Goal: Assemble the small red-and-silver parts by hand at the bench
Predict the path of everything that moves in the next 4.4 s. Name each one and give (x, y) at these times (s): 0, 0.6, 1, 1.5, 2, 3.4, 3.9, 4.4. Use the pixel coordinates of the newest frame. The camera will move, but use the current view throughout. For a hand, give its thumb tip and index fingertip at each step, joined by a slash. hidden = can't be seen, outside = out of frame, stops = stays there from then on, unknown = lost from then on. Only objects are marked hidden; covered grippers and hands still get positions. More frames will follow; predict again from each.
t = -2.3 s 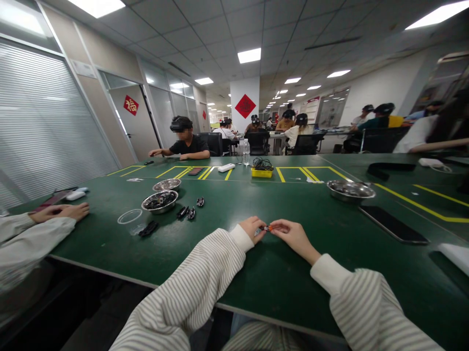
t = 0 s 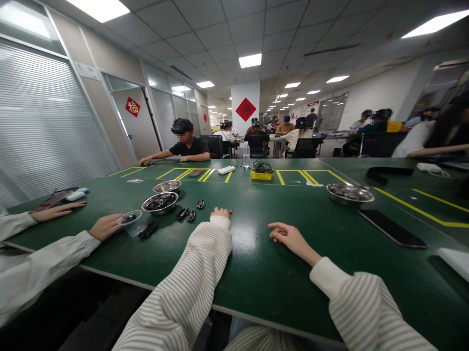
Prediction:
small dark red and silver metal part: (237, 219) (224, 215) (236, 218) (252, 223) (263, 230) hidden hidden hidden
small orange-red plastic piece: (231, 212) (269, 231) (274, 235) (274, 233) (269, 228) (270, 230) hidden hidden
left hand: (230, 217)/(228, 214) (269, 243)/(269, 229) (246, 222)/(244, 212) (251, 226)/(249, 225) (266, 235)/(267, 232) (268, 233)/(269, 229) (260, 226)/(263, 224) (230, 214)/(232, 212)

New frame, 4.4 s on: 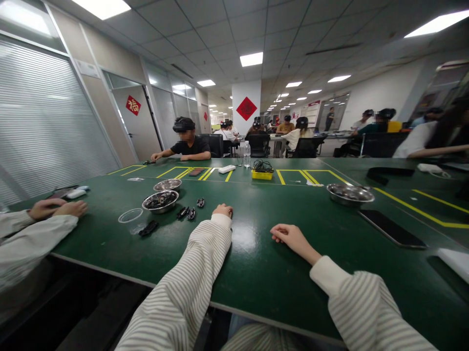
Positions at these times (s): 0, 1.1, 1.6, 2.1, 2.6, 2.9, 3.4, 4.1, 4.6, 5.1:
small dark red and silver metal part: hidden (225, 216) (225, 216) (244, 220) (268, 225) (270, 225) (269, 224) (236, 209) hidden hidden
small orange-red plastic piece: hidden hidden (283, 229) (282, 230) (273, 225) (275, 226) (273, 225) (237, 207) (234, 211) (230, 215)
left hand: (231, 213)/(232, 211) (267, 237)/(268, 225) (271, 238)/(270, 225) (234, 217)/(235, 214) (269, 229)/(272, 225) (269, 229)/(271, 224) (270, 230)/(271, 222) (238, 213)/(239, 211) (228, 211)/(228, 208) (231, 215)/(226, 209)
right hand: (272, 232)/(272, 235) (275, 231)/(273, 225) (279, 232)/(278, 231) (283, 231)/(278, 228) (275, 229)/(273, 225) (276, 229)/(274, 225) (276, 228)/(274, 226) (274, 229)/(271, 228) stops

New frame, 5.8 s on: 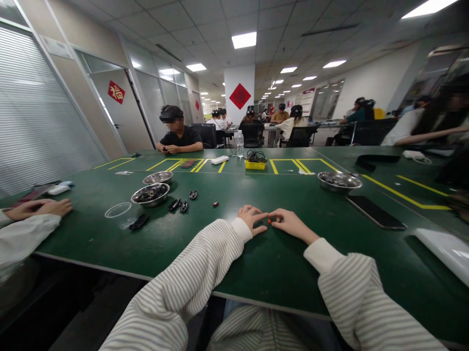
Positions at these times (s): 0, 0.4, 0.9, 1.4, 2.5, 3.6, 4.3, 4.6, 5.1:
small dark red and silver metal part: (215, 205) (232, 209) (258, 216) (260, 216) (259, 217) hidden (216, 203) (216, 203) (235, 209)
small orange-red plastic piece: (269, 221) (269, 221) (264, 217) (264, 216) (264, 216) (224, 200) (253, 215) (267, 222) (267, 223)
left hand: (265, 228)/(266, 213) (219, 204)/(216, 202) (260, 221)/(262, 216) (261, 219)/(263, 214) (262, 221)/(264, 214) (220, 203)/(219, 197) (254, 222)/(254, 212) (260, 225)/(263, 213) (227, 206)/(225, 204)
right hand: (272, 223)/(267, 218) (270, 223)/(267, 221) (266, 221)/(263, 217) (266, 219)/(265, 216) (266, 220)/(264, 217) (265, 223)/(262, 226) (268, 219)/(265, 217) (268, 224)/(266, 221) (266, 224)/(265, 223)

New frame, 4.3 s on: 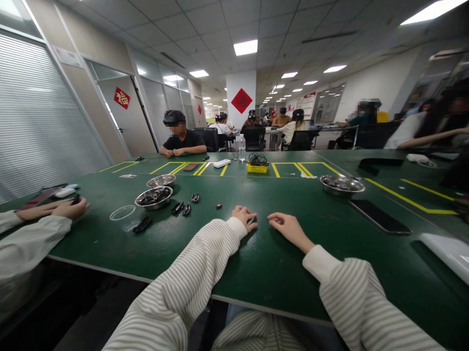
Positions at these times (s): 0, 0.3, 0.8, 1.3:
small dark red and silver metal part: (218, 207) (218, 207) (237, 212) (261, 220)
small orange-red plastic piece: (256, 218) (269, 226) (269, 227) (266, 220)
left hand: (256, 226)/(256, 216) (262, 229)/(265, 216) (229, 209)/(228, 207) (260, 225)/(263, 220)

